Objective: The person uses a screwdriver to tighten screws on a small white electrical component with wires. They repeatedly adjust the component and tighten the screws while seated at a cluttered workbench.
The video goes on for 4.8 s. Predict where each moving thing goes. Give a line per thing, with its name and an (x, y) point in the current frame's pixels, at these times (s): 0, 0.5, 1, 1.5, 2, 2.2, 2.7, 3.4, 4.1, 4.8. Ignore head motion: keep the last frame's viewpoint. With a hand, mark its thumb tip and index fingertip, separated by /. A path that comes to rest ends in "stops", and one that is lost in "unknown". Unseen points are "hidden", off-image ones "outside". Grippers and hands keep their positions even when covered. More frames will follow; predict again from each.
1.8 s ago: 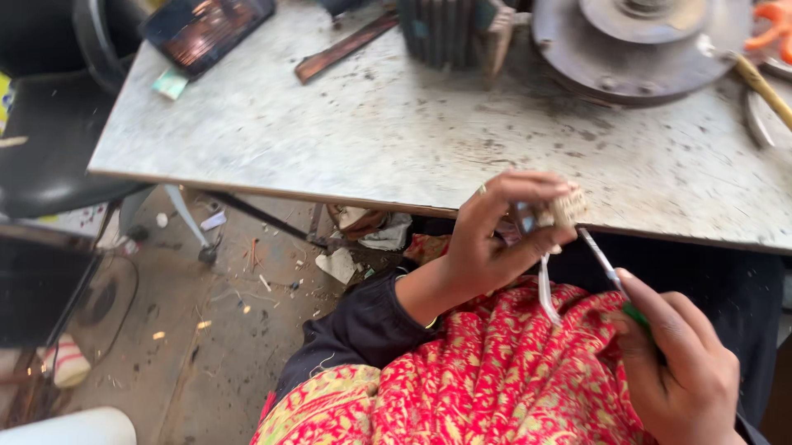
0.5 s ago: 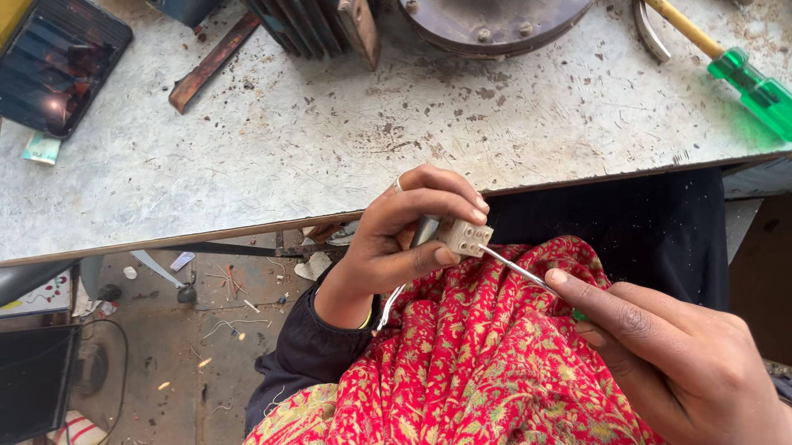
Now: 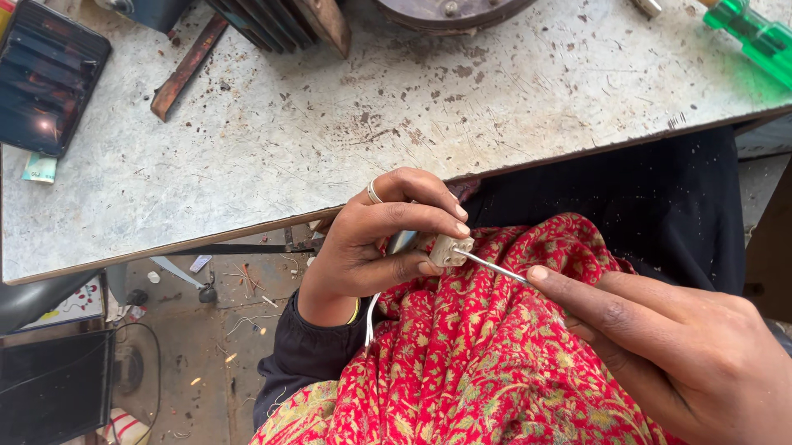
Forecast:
capacitor with white terminal block and wires: (438, 247) (454, 249) (460, 252) (467, 256) (471, 260) (473, 261) (487, 254) (489, 253) (540, 249) (433, 208)
small green-handled screwdriver: (535, 284) (544, 284) (585, 283) (587, 310) (577, 315) (580, 318) (594, 294) (643, 273) (592, 246) (570, 264)
left hand: (444, 279)/(457, 234) (459, 275)/(473, 234) (468, 272)/(483, 234) (472, 282)/(485, 242) (474, 285)/(485, 245) (478, 286)/(491, 245) (486, 262)/(506, 235) (495, 279)/(506, 243) (493, 247)/(536, 204) (440, 233)/(454, 198)
right hand: (584, 342)/(546, 268) (590, 343)/(556, 272) (619, 337)/(572, 269) (621, 389)/(574, 291) (606, 394)/(568, 294) (607, 403)/(569, 295) (617, 340)/(573, 277) (636, 275)/(634, 252) (565, 267)/(573, 225) (578, 307)/(557, 246)

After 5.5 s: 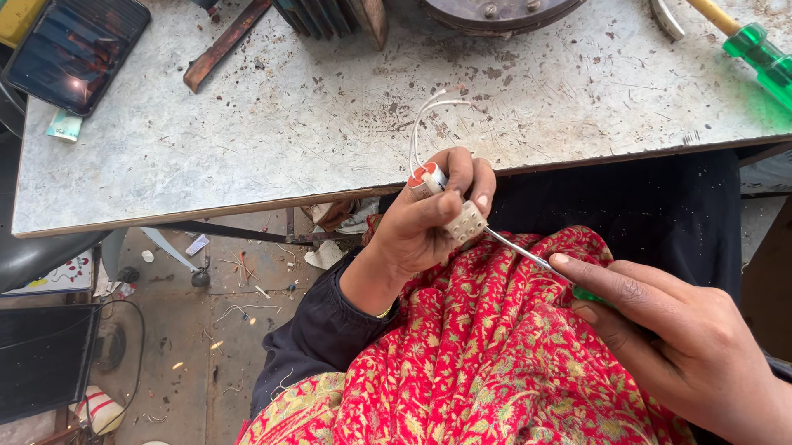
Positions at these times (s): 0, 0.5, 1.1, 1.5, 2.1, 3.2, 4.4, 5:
capacitor with white terminal block and wires: (445, 203) (438, 208) (436, 213) (438, 215) (434, 215) (425, 218) (443, 218) (447, 213)
small green-handled screwdriver: (566, 279) (557, 283) (541, 275) (534, 273) (565, 284) (563, 302) (555, 273) (551, 268)
left hand: (451, 196)/(451, 193) (466, 211)/(440, 201) (479, 210)/(441, 211) (479, 207)/(448, 209) (477, 205)/(441, 211) (457, 208)/(427, 211) (483, 205)/(451, 211) (488, 201)/(470, 192)
right hand: (593, 321)/(566, 258) (583, 326)/(556, 265) (559, 312)/(534, 259) (558, 320)/(533, 255) (564, 315)/(569, 256) (571, 346)/(575, 286) (568, 315)/(554, 260) (558, 301)/(551, 254)

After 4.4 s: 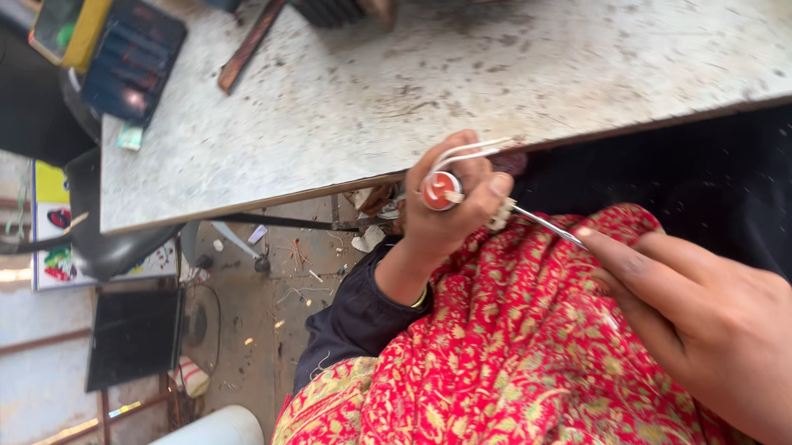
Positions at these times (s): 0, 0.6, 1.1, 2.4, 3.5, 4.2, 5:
capacitor with white terminal block and wires: (460, 198) (466, 193) (450, 192) (442, 199) (440, 199) (458, 197) (440, 144)
small green-handled screwdriver: (587, 248) (570, 243) (570, 247) (597, 273) (593, 249) (611, 233) (637, 213)
left hand: (502, 181)/(468, 190) (509, 177)/(488, 168) (492, 178)/(457, 190) (481, 187)/(448, 192) (482, 186)/(455, 198) (501, 175)/(471, 190) (472, 170)/(461, 130)
right hand: (603, 292)/(584, 234) (593, 278)/(582, 228) (610, 299)/(576, 237) (624, 321)/(576, 251) (595, 267)/(571, 244) (601, 261)/(580, 214) (692, 238)/(691, 179)

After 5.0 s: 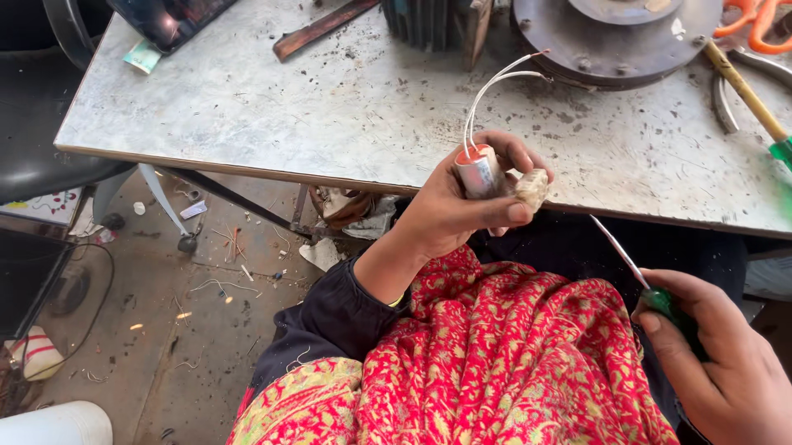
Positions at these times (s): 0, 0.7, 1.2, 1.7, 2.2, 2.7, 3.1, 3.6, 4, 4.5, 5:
capacitor with white terminal block and wires: (497, 179) (463, 136) (459, 140) (434, 156) (405, 154) (367, 146) (363, 147) (364, 147) (361, 146) (366, 148) (386, 155)
small green-handled screwdriver: (646, 288) (667, 245) (676, 170) (633, 179) stops
long screwdriver with yellow shaft and green handle: (751, 101) (751, 101) (751, 101) (683, 201) (641, 264) (612, 307) (595, 292) (593, 292) (585, 289) (576, 290) outside
left hand: (523, 210)/(517, 175) (466, 147)/(458, 119) (453, 147)/(454, 120) (432, 139)/(445, 129) (411, 122)/(416, 132) (375, 114)/(372, 123) (379, 114)/(367, 126) (382, 115)/(367, 122) (382, 114)/(364, 120) (395, 120)/(374, 137) (382, 114)/(388, 127)
right hand: (648, 323)/(655, 277) (664, 270)/(662, 230) (680, 199)/(680, 160) unknown

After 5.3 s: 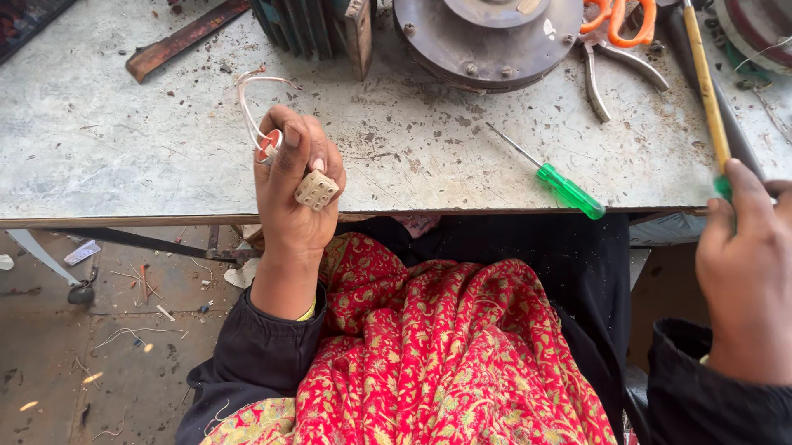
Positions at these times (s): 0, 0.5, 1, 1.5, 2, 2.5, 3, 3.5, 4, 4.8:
capacitor with white terminal block and wires: (299, 173) (313, 171) (363, 204) (377, 214) (363, 228) (362, 232) (373, 243) (371, 226) (384, 222) (399, 240)
small green-handled screwdriver: (544, 171) (546, 178) (512, 305) (488, 307) (482, 315) (481, 314) (486, 311) (499, 284) (491, 279) (472, 280)
left hand: (289, 134)/(296, 143) (307, 135)/(317, 140) (384, 193)/(370, 179) (404, 204)/(386, 193) (396, 214)/(367, 202) (398, 218)/(362, 205) (420, 219)/(378, 215) (415, 209)/(380, 203) (378, 171)/(395, 198) (381, 195)/(398, 208)
right hand: (720, 205)/(737, 171) (555, 193)/(567, 182) (536, 328)/(514, 293) (499, 327)/(478, 288) (503, 324)/(463, 304) (499, 323)/(460, 306) (484, 336)/(458, 287) (500, 319)/(479, 274) (490, 315)/(481, 269) (480, 299)/(471, 270)

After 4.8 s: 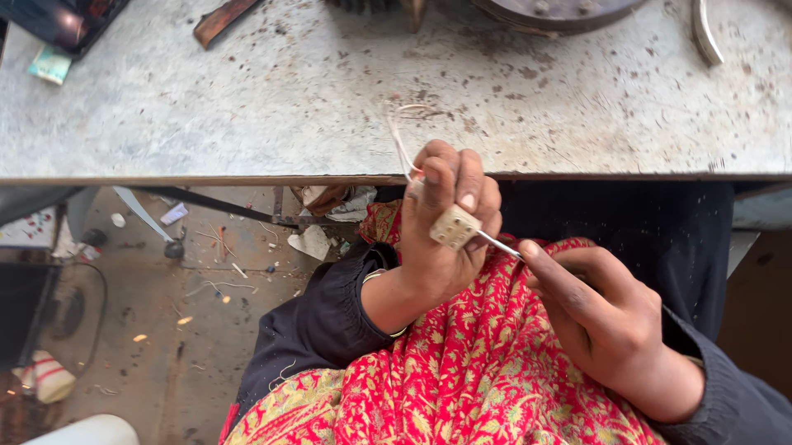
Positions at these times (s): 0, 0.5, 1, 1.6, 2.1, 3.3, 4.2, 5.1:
capacitor with white terminal block and wires: (445, 214) (445, 212) (446, 215) (456, 207) (450, 214) (453, 213) (436, 192) (436, 201)
small green-handled screwdriver: (526, 258) (535, 258) (541, 267) (553, 264) (558, 271) (536, 304) (544, 293) (534, 266)
left hand: (425, 167)/(445, 180) (428, 170)/(451, 183) (433, 167)/(457, 186) (460, 168)/(468, 174) (482, 234)/(458, 191) (446, 220)/(477, 177) (454, 202)/(444, 154) (480, 192)/(458, 174)
right hand: (538, 278)/(527, 247) (554, 273)/(536, 246) (545, 287)/(536, 246) (560, 296)/(551, 241) (560, 300)/(550, 248) (556, 310)/(500, 293) (544, 316)/(532, 260) (553, 309)/(531, 242)

